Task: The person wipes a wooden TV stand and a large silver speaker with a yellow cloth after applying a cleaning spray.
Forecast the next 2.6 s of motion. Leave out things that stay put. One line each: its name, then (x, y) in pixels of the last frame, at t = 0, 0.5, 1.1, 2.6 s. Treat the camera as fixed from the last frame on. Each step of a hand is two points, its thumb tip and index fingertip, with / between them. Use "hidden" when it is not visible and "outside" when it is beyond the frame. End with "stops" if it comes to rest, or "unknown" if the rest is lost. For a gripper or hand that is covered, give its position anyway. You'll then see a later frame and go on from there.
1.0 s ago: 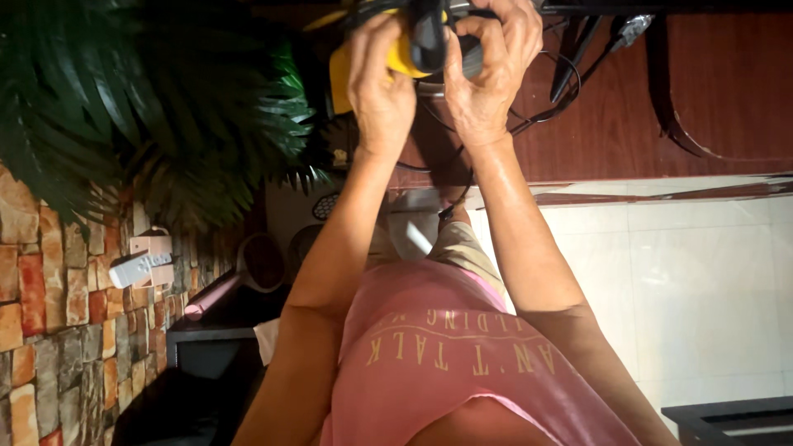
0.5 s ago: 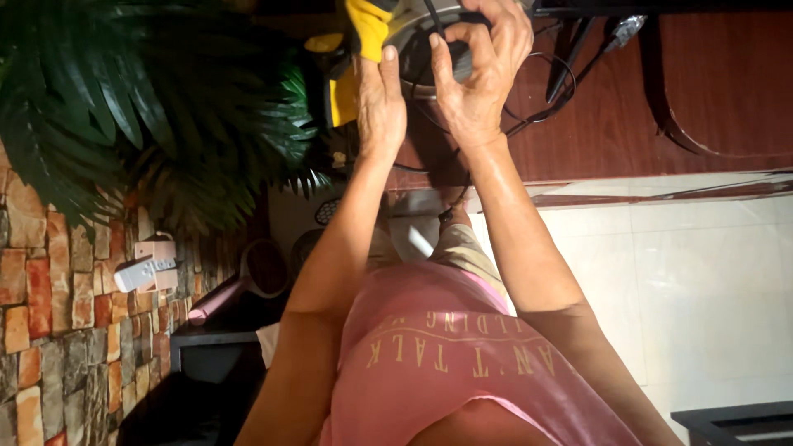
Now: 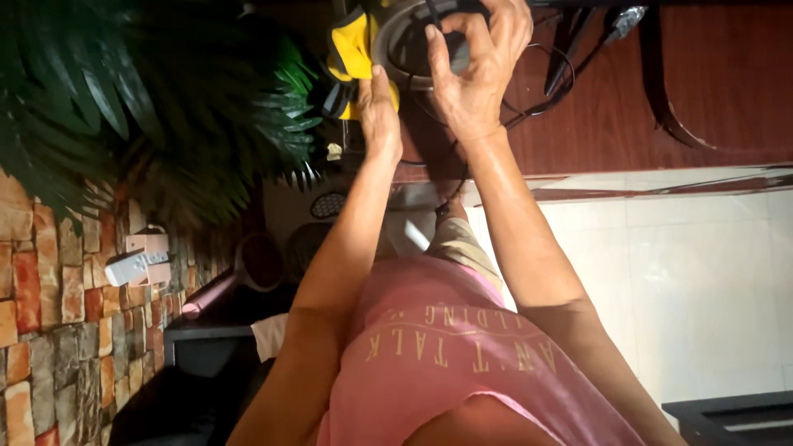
yellow and grey cloth: (354, 62) (377, 28) (472, 24) (469, 63)
left hand: (375, 66)/(366, 51) (380, 56)/(380, 39) (435, 36)/outside (489, 97)/(502, 72)
right hand: (427, 31)/(446, 27) (422, 52)/(437, 28) (515, 30)/outside (521, 97)/(567, 60)

